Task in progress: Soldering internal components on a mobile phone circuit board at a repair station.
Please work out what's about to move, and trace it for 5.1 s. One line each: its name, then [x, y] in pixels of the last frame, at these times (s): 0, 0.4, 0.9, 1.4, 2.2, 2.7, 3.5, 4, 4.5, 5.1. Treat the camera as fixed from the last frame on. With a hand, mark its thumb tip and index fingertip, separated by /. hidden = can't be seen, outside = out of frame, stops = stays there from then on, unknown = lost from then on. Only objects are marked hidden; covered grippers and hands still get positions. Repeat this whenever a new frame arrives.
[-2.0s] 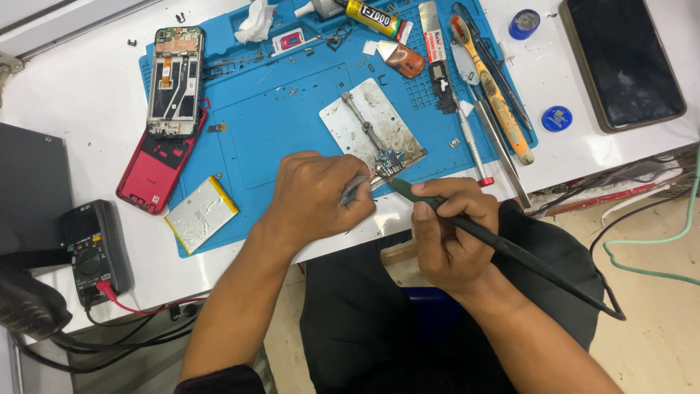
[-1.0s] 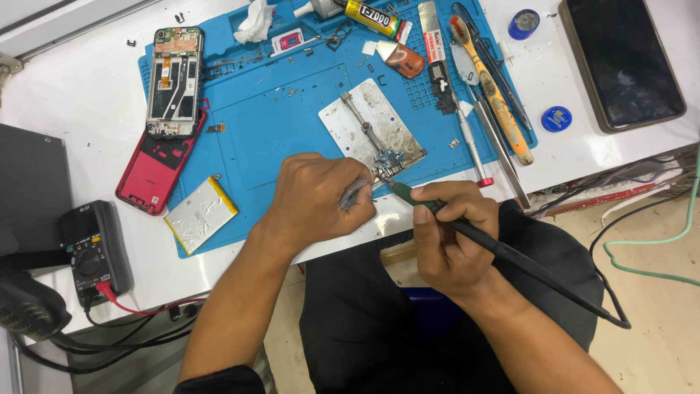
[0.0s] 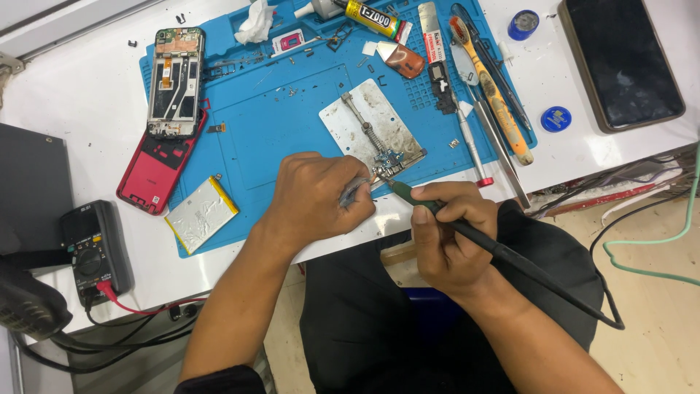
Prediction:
left hand: [370, 181]/[366, 181] [368, 179]/[364, 179] [360, 169]/[358, 170] [357, 165]/[356, 166] [369, 180]/[365, 181] [367, 174]/[363, 175] [372, 183]/[369, 181] [373, 184]/[371, 182] [370, 182]/[368, 181] [367, 174]/[362, 176]

